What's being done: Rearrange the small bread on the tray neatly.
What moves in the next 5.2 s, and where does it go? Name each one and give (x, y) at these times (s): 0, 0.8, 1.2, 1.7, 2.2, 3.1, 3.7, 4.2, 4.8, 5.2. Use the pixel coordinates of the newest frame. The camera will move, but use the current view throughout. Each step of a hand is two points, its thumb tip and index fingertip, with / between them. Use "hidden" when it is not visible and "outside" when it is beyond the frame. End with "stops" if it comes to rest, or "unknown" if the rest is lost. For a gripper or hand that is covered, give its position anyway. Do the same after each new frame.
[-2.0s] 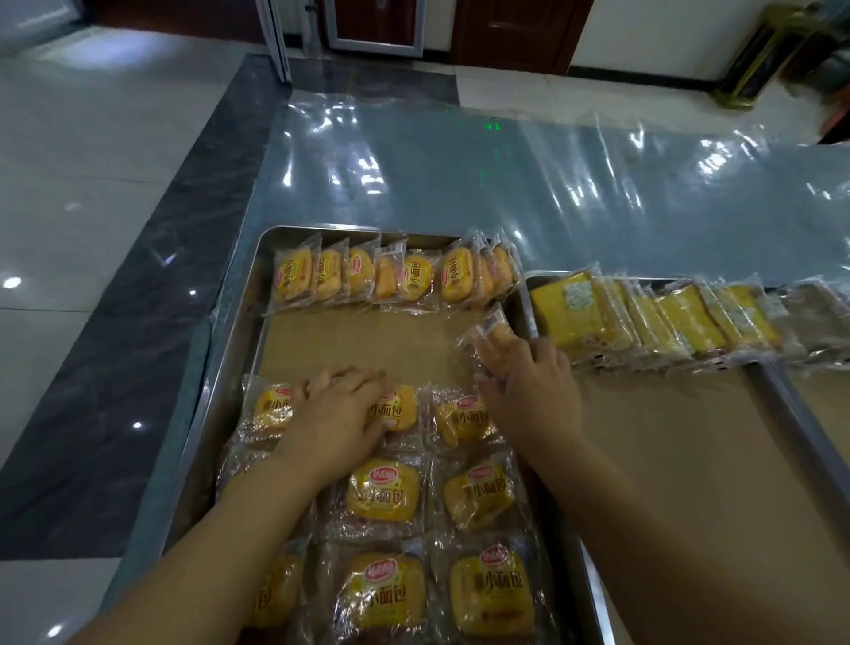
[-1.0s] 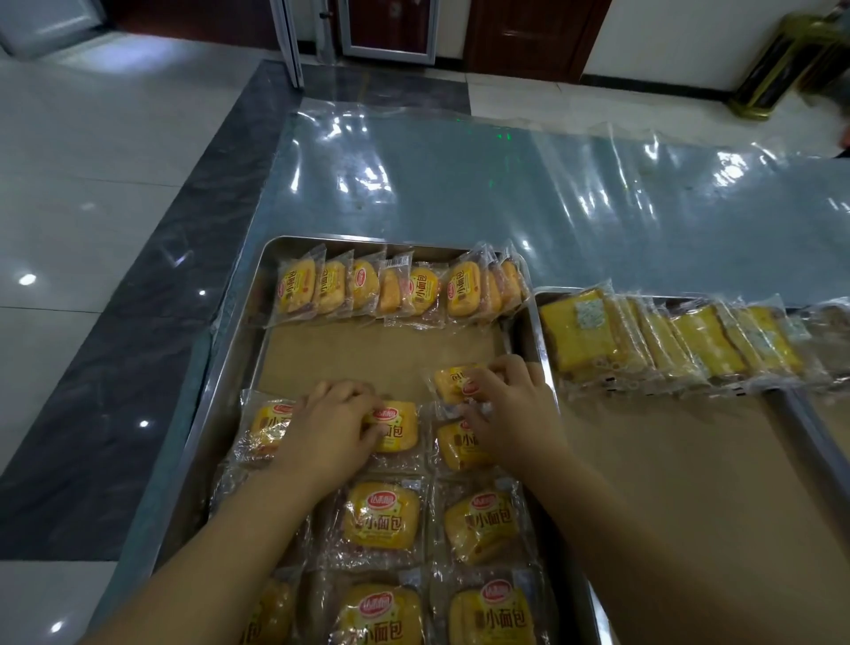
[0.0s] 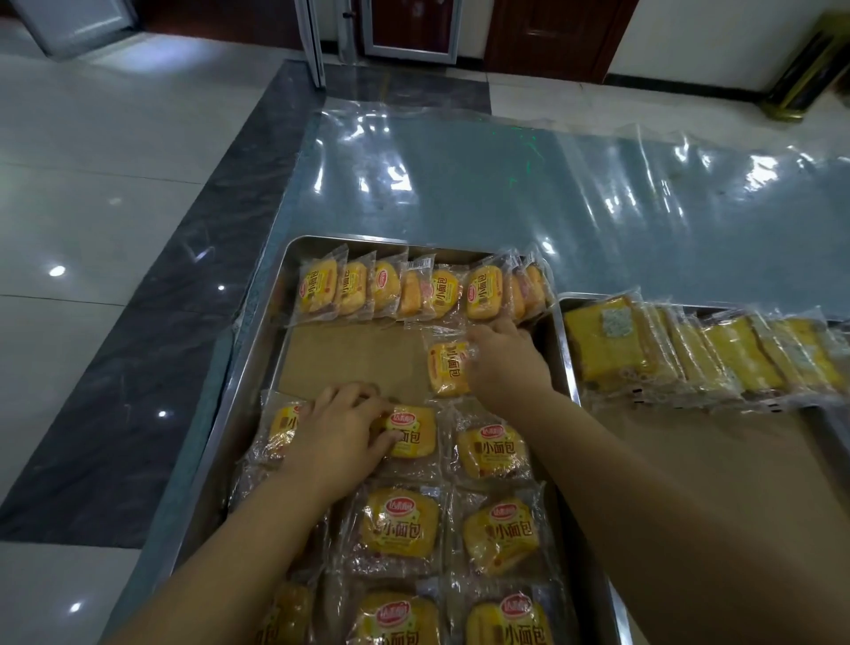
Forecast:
wrapped small bread: (453, 367) (481, 369) (494, 374) stops
wrapped small bread: (317, 285) (317, 285) (317, 285) (317, 285) (317, 285) (315, 274) (326, 319) (324, 376) (338, 367) (333, 359)
wrapped small bread: (352, 286) (352, 286) (352, 286) (352, 286) (352, 286) (352, 286) (382, 308) (406, 374) (410, 368) (416, 367)
wrapped small bread: (385, 283) (385, 283) (385, 283) (385, 283) (385, 283) (385, 283) (385, 283) (385, 283) (385, 283) (364, 295)
wrapped small bread: (490, 450) (490, 450) (490, 450) (507, 441) stops
left hand: (401, 429)/(398, 393) (393, 430)/(382, 385) (407, 442)/(405, 389) (422, 477)/(424, 429) (420, 545)/(425, 486) (338, 320)/(333, 288) (306, 355)/(316, 342) (289, 403)/(305, 379) (342, 372)/(350, 349) (354, 314)/(346, 298)
right hand: (468, 355)/(469, 328) (443, 399)/(445, 362) (465, 419)/(465, 380) (486, 463)/(486, 423) (492, 535)/(497, 495) (355, 291)/(370, 281) (390, 323)/(383, 307) (402, 381)/(398, 359) (405, 386)/(407, 344) (413, 309)/(428, 284)

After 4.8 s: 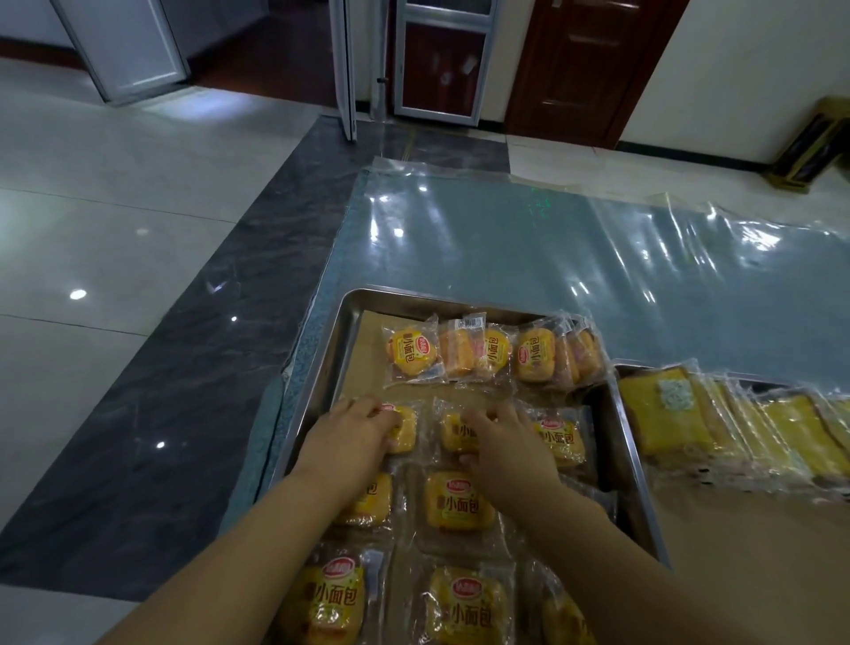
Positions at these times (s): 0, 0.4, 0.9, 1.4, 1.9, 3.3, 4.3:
wrapped small bread: (412, 350) (413, 349) (409, 350) (404, 368) (400, 370) (385, 367) (385, 367)
wrapped small bread: (457, 350) (457, 350) (457, 352) (462, 333) (462, 315) (428, 319) (388, 326)
left hand: (396, 432)/(403, 407) (413, 373)/(402, 355) (412, 361)/(399, 325) (407, 368)/(380, 359) (412, 382)/(394, 342) (404, 293)/(404, 296) (419, 345)/(422, 338)
right hand: (461, 451)/(462, 405) (470, 370)/(483, 345) (468, 364)/(468, 345) (482, 349)/(477, 323) (483, 329)/(476, 321) (458, 316)/(475, 296) (487, 350)/(503, 325)

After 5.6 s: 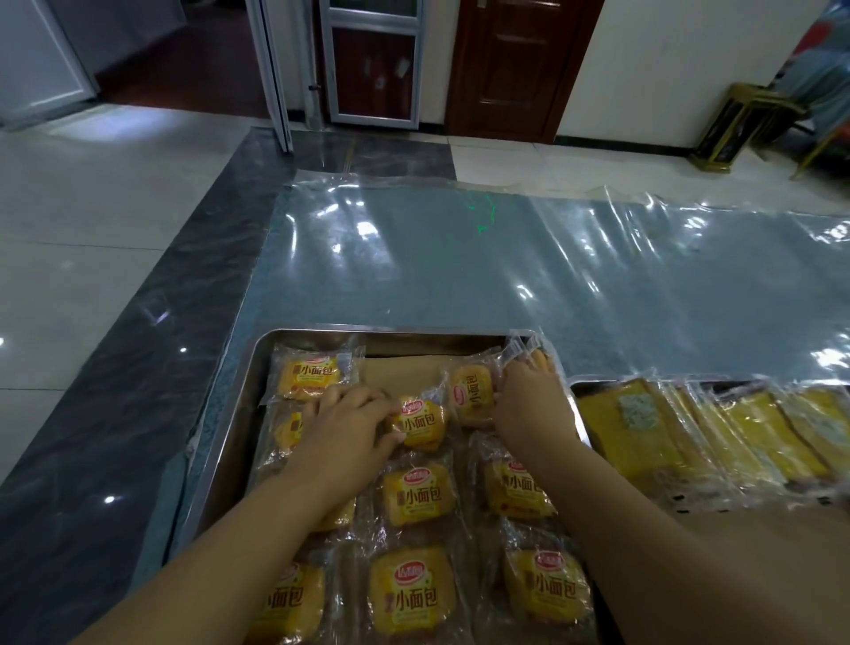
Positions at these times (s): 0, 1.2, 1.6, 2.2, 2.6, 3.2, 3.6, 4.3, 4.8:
wrapped small bread: (416, 422) (435, 426) stops
wrapped small bread: (471, 394) (409, 349) stops
wrapped small bread: (512, 383) (512, 383) (513, 396) (511, 406) (506, 376) (501, 388) (508, 413) (494, 424) (494, 424)
wrapped small bread: (538, 362) (537, 365) (538, 371) (528, 372) (551, 351) (568, 365) (580, 356) (538, 352) (515, 384)
left hand: (404, 426)/(407, 393) (390, 342)/(374, 319) (411, 347)/(392, 325) (494, 367)/(484, 357) (466, 371)/(468, 365) (483, 370)/(457, 348) (520, 375)/(513, 348) (505, 357)/(510, 339) (482, 343)/(490, 346)
right hand: (502, 385)/(503, 377) (525, 370)/(548, 357) (541, 387)/(542, 369) (538, 399)/(527, 392) (544, 397)/(545, 383) (576, 380)/(578, 364) (589, 364)/(591, 350) (544, 388)/(538, 356) (542, 373)/(535, 359)

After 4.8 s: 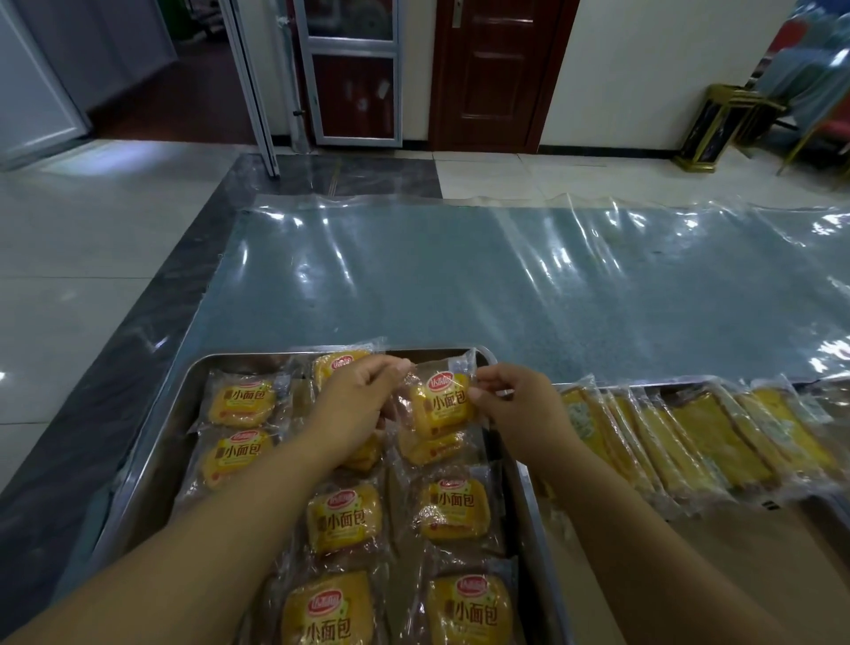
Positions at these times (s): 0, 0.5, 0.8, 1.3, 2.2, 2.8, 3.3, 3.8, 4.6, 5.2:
wrapped small bread: (452, 507) (452, 507) (452, 507) (452, 507) (452, 507) (452, 507) (450, 537) (451, 541) (457, 538) (457, 538)
wrapped small bread: (344, 517) (344, 517) (344, 517) (344, 517) (344, 517) (344, 517) (351, 546) (350, 545) (343, 548) (343, 548)
wrapped small bread: (341, 367) (344, 371) (346, 372) (351, 401) stops
wrapped small bread: (434, 446) (434, 446) (434, 446) (435, 452) (437, 464) (443, 451) (448, 456) stops
wrapped small bread: (441, 399) (438, 381) (436, 376) (442, 396) stops
wrapped small bread: (327, 612) (327, 612) (327, 612) (327, 612) (327, 612) (327, 612) (327, 612) (327, 612) (342, 640) outside
wrapped small bread: (469, 608) (469, 608) (469, 608) (469, 608) (469, 608) (469, 608) (469, 608) (469, 608) (464, 626) (470, 641)
left hand: (402, 360)/(414, 362) (367, 404)/(364, 376) (368, 410)/(356, 358) (369, 437)/(366, 388) (374, 478)/(376, 439) (370, 482)/(370, 444) (361, 596)/(371, 538) (353, 599)/(363, 548) outside/(357, 638) outside
right hand: (470, 386)/(467, 373) (470, 376)/(474, 362) (395, 417)/(411, 367) (405, 440)/(418, 390) (416, 461)/(445, 438) (433, 460)/(452, 432) (449, 558)/(437, 525) (463, 577)/(451, 534) outside/(434, 629) outside

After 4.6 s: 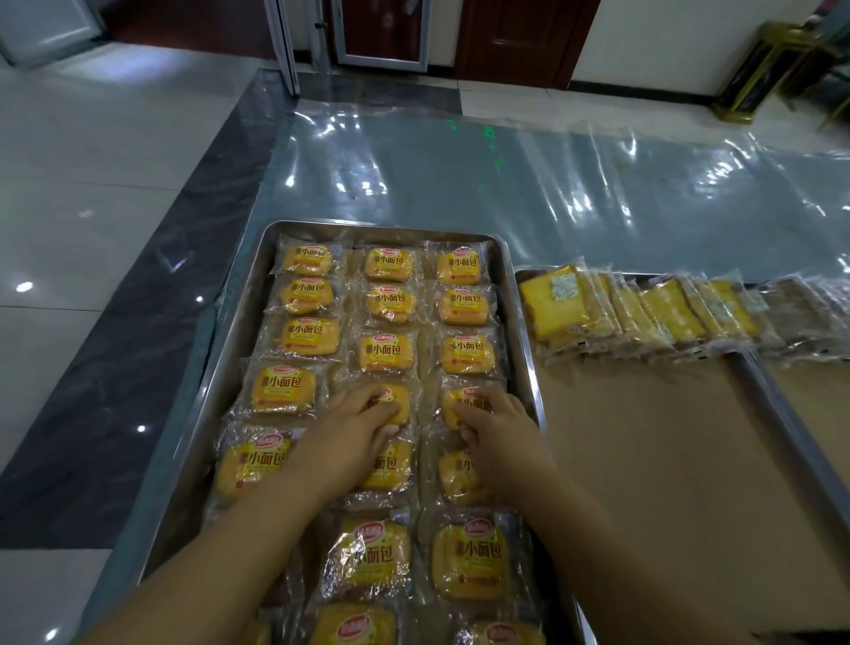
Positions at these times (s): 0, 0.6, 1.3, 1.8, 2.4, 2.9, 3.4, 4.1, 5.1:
wrapped small bread: (369, 553) (369, 553) (369, 553) (390, 557) (381, 582) (381, 582) (378, 570) (377, 556) (377, 556)
wrapped small bread: (353, 626) (353, 626) (353, 626) (353, 626) (366, 643) outside stops
wrapped small bread: (502, 634) (502, 634) (502, 634) (502, 634) (491, 631) outside outside stops
left hand: (392, 422)/(396, 398) (389, 483)/(391, 452) (390, 525)/(389, 485) (395, 593)/(403, 529) outside/(367, 619) (320, 639)/(310, 576) (291, 585)/(281, 513) (305, 417)/(298, 377) (390, 385)/(384, 364)
right hand: (467, 425)/(449, 395) (468, 495)/(463, 458) (475, 539)/(477, 501) (476, 588)/(473, 530) outside/(466, 613) outside/(448, 611) (378, 580)/(380, 540) (376, 469)/(376, 446) (485, 426)/(491, 408)

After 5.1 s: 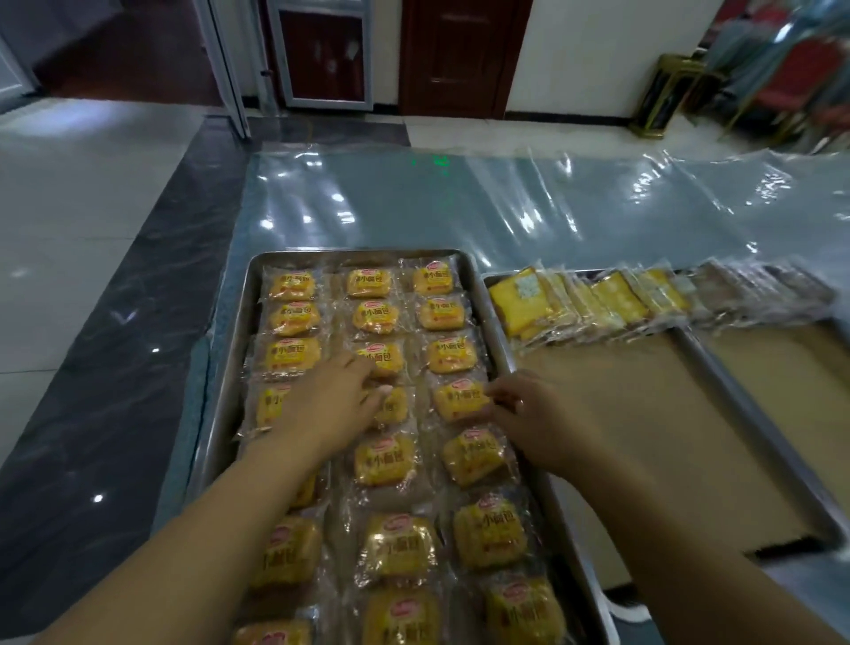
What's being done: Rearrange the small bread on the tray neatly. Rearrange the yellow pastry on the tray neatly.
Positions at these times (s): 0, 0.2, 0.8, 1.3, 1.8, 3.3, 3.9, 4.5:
wrapped square yellow pastry: (522, 301) (522, 301) (522, 301) (519, 295) (582, 295) (626, 493) (649, 532) (627, 505)
wrapped square yellow pastry: (559, 305) (559, 305) (559, 305) (555, 297) (617, 307) (695, 450) (749, 512) (730, 478)
left hand: (390, 383)/(380, 367) (459, 397)/(452, 396) (564, 350)/(553, 338) (536, 330)/(531, 298) (575, 313)/(574, 281) (664, 505)/(631, 465) (663, 506)/(636, 485) (589, 346)/(577, 324)
right hand: (478, 407)/(481, 393) (548, 406)/(548, 398) (609, 335)/(605, 323) (575, 321)/(569, 318) (645, 317)/(655, 316) (721, 471)/(687, 441) (744, 486)/(715, 471) (629, 326)/(622, 312)

